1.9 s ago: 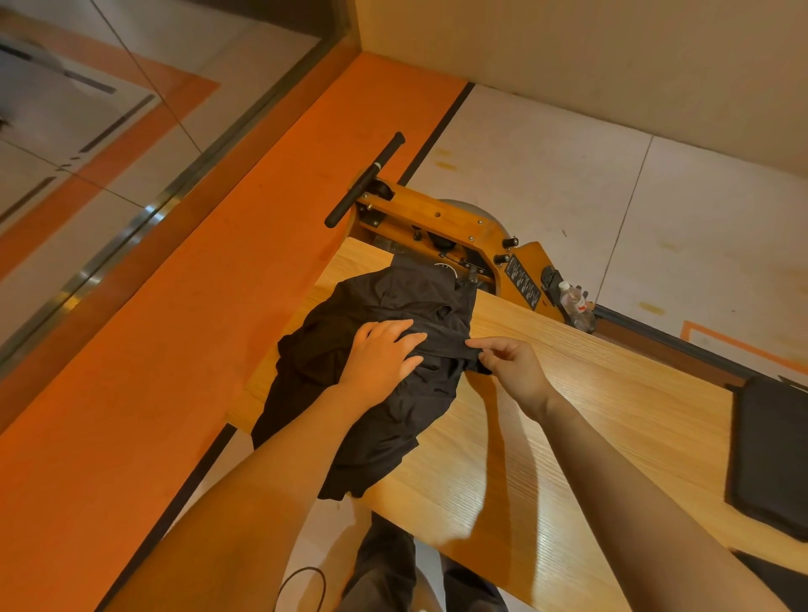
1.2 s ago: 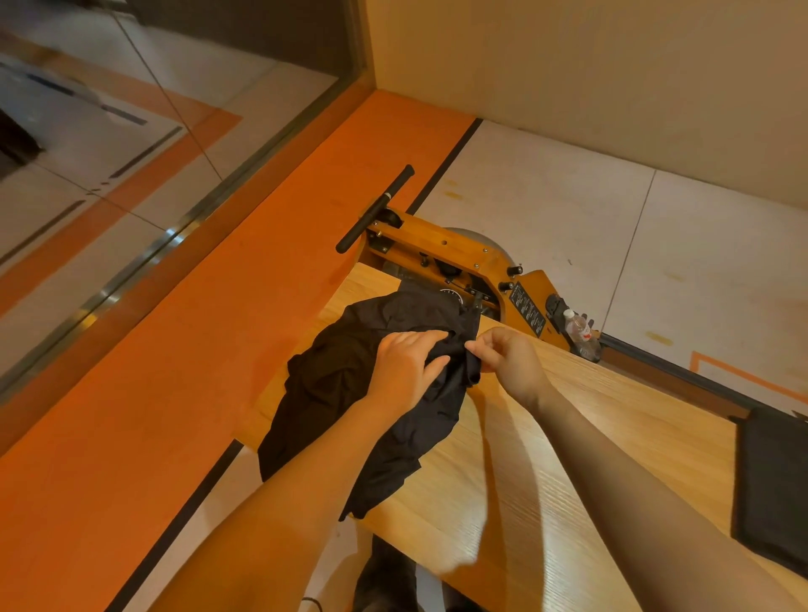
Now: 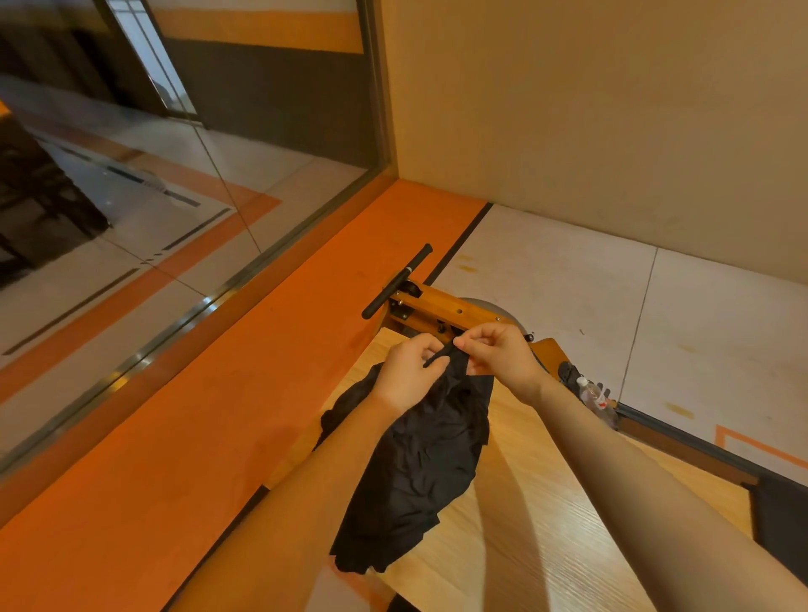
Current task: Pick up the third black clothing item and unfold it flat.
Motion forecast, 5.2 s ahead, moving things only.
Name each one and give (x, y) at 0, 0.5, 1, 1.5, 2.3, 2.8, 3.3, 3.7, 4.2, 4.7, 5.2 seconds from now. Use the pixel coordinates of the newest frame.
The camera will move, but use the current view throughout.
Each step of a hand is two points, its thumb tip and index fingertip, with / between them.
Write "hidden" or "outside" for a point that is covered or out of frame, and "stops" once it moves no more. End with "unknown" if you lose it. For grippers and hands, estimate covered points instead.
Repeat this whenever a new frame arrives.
black sleeveless shirt: (423, 448) (425, 441) (434, 447) (426, 444) (423, 447) (426, 441) (439, 445) (423, 443) (441, 440) (440, 446) (466, 445)
left hand: (444, 356)/(442, 354) (404, 384)/(401, 390) (397, 388)/(396, 386) (383, 389)/(388, 387) (395, 411)/(391, 403) (375, 361)/(375, 344) (418, 447)/(417, 438) (370, 381)/(378, 368) (434, 421)/(437, 409) (422, 423)/(431, 407) (508, 410)/(503, 400)
right hand: (456, 339)/(455, 346) (522, 306)/(515, 316) (568, 337)/(562, 342) (533, 366)/(531, 360) (509, 382)/(507, 383) (540, 368)/(539, 368) (540, 384)/(539, 384) (548, 379)/(548, 378) (548, 385)/(546, 377) (524, 396)/(534, 389) (547, 400)/(548, 393)

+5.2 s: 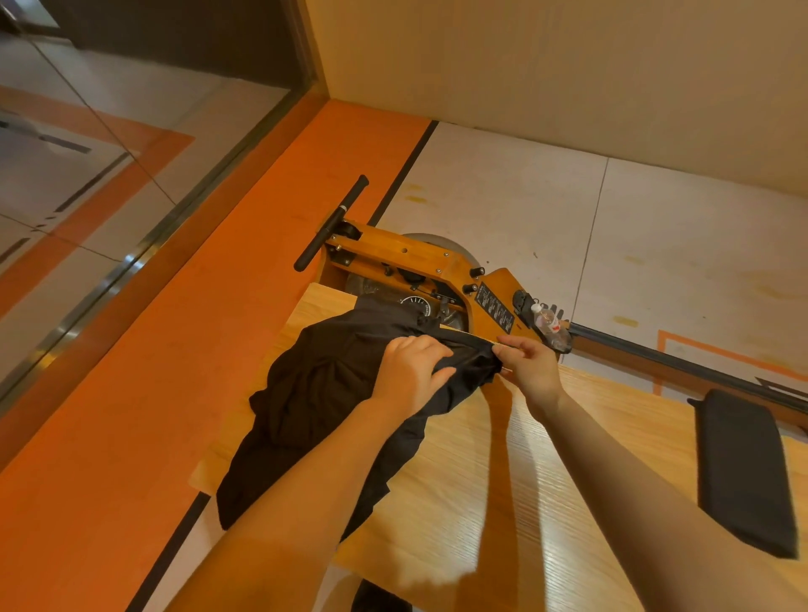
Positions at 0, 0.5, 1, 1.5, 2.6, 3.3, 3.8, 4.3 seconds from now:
black sleeveless shirt: (410, 410) (399, 391) (397, 396) (385, 429) (321, 433) (323, 429) (312, 432) (357, 429)
left hand: (453, 368)/(447, 356) (474, 361)/(472, 348) (462, 368)/(462, 365) (410, 360)/(405, 346) (224, 408)/(219, 405) (218, 409)/(235, 401) (222, 393)/(229, 379) (303, 363)/(308, 349)
right hand: (496, 348)/(497, 339) (490, 367)/(495, 346) (472, 371)/(478, 347) (424, 382)/(426, 346) (333, 362)/(350, 379) (334, 361)/(328, 344) (335, 331)/(336, 327) (440, 357)/(443, 366)

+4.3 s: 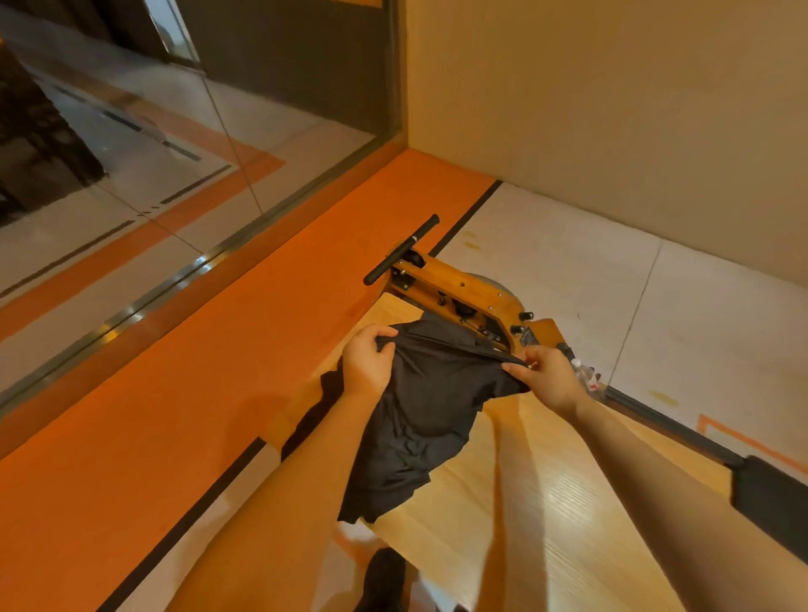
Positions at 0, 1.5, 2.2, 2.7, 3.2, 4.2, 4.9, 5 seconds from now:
black sleeveless shirt: (423, 410) (410, 431) (420, 429) (422, 426) (449, 436) (451, 433) (434, 427) (434, 428)
left hand: (390, 346)/(397, 335) (377, 365)/(377, 355) (383, 359)/(386, 350) (397, 357)/(406, 357) (477, 392)/(479, 382) (466, 372)/(466, 382) (427, 359)/(425, 359) (426, 359)/(424, 359)
right hand: (504, 365)/(505, 372) (477, 411)/(479, 407) (499, 401)/(498, 409) (507, 395)/(510, 399) (496, 403)/(497, 400) (502, 421)/(505, 421) (505, 395)/(507, 399) (507, 393)/(510, 391)

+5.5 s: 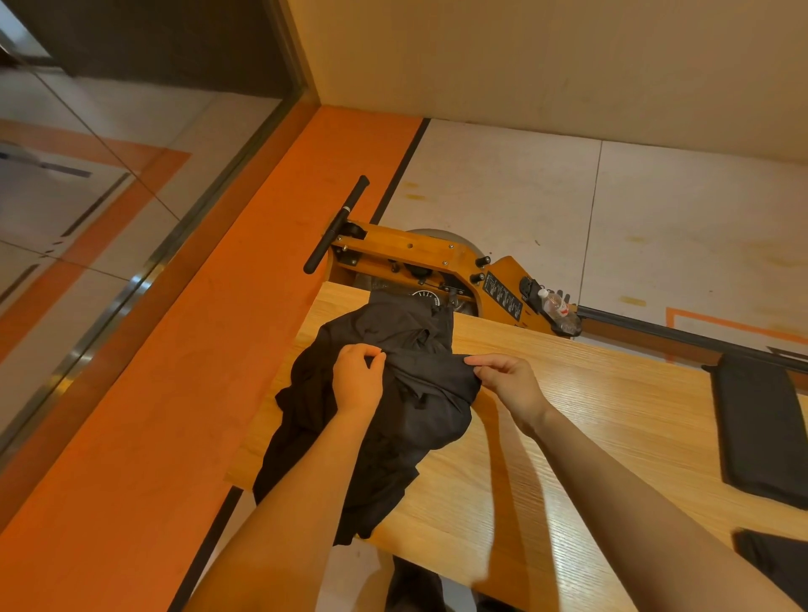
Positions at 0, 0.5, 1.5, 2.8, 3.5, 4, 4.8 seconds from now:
black sleeveless shirt: (407, 423) (400, 419) (454, 372) (526, 311) (708, 208) (686, 221) (660, 242)
left hand: (378, 350)/(376, 350) (388, 331)/(398, 325) (360, 256)/(383, 258) (434, 186)/(432, 145) (548, 14)/outside (542, 93)/(541, 38) (521, 112)/(515, 109)
right hand: (477, 371)/(465, 362) (487, 330)/(470, 323) (664, 337)/(646, 327) (767, 257)/(774, 229) outside outside outside

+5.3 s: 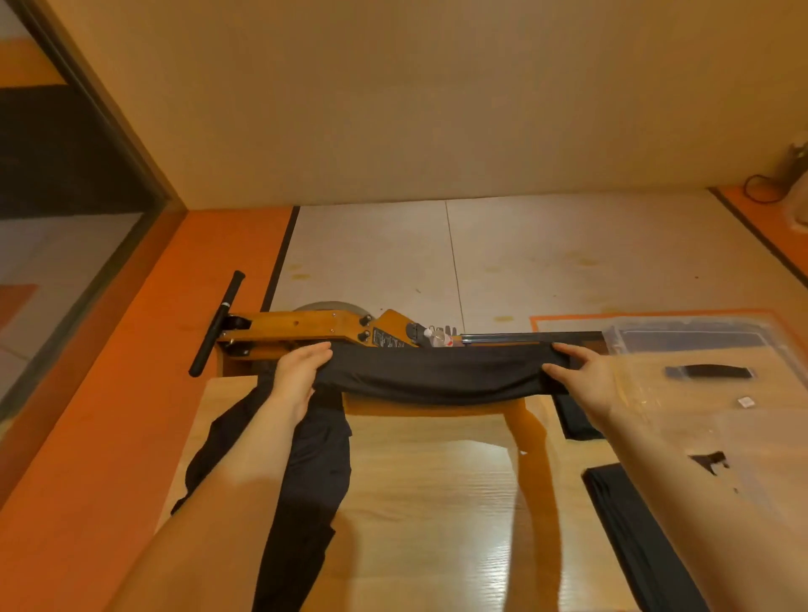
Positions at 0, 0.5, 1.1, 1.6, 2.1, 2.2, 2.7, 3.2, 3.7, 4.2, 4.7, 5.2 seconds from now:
black sleeveless shirt: (439, 375) (436, 427) (444, 453) (441, 436) (445, 436) (447, 440) (446, 469) (453, 482) (457, 477) (460, 479) (464, 483) (466, 483)
left hand: (331, 352)/(331, 342) (343, 461)/(337, 436) (339, 475)/(341, 460) (366, 436)/(349, 407) (413, 486)/(393, 434) (414, 494)/(395, 439) (419, 563)/(398, 497) (412, 525)/(391, 474) (413, 504)/(389, 469) (384, 501)/(362, 462) (365, 504)/(357, 482) (362, 503)/(357, 490)
right hand: (545, 366)/(556, 343) (534, 476)/(545, 452) (546, 504)/(556, 485) (515, 473)/(536, 434) (474, 495)/(503, 452) (477, 502)/(505, 458) (492, 565)/(519, 509) (496, 522)/(516, 483) (512, 504)/(532, 464) (517, 506)/(537, 465) (570, 502)/(577, 477) (587, 511)/(596, 495)

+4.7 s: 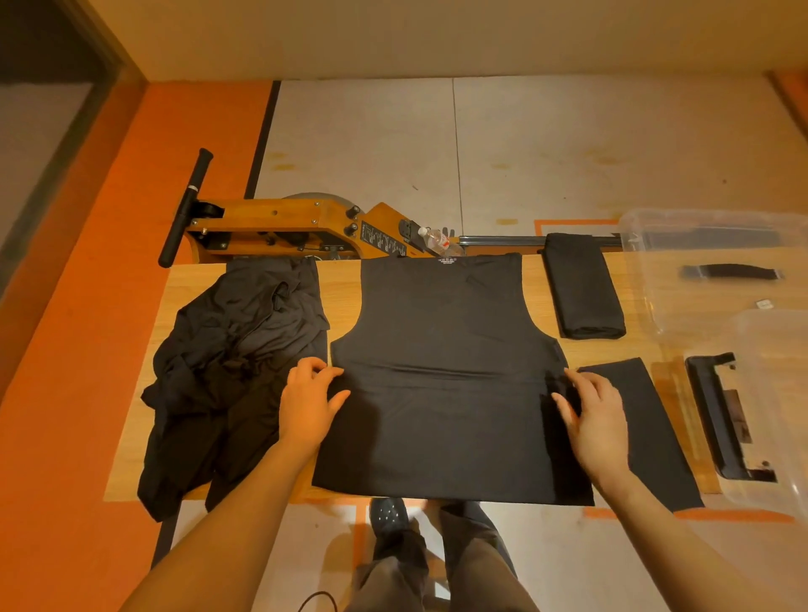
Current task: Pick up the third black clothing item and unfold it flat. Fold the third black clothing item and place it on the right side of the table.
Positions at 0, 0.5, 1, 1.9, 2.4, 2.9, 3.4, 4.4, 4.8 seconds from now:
black sleeveless shirt: (448, 376) (450, 376) (449, 375) (449, 375) (449, 372) (446, 358) (435, 331) (448, 391) (450, 398)
left hand: (344, 394)/(337, 372) (342, 392)/(336, 380) (335, 381)/(326, 366) (331, 385)/(329, 383) (344, 386)/(345, 369) (339, 326)/(334, 307) (378, 297)/(351, 264) (416, 431)/(382, 354) (411, 410)/(381, 362)
right hand: (558, 396)/(568, 374) (573, 406)/(585, 391) (572, 401)/(585, 393) (573, 398)/(572, 399) (555, 383)/(561, 371) (540, 326)/(559, 305) (478, 305)/(503, 267) (461, 417)/(495, 380) (475, 402)/(497, 377)

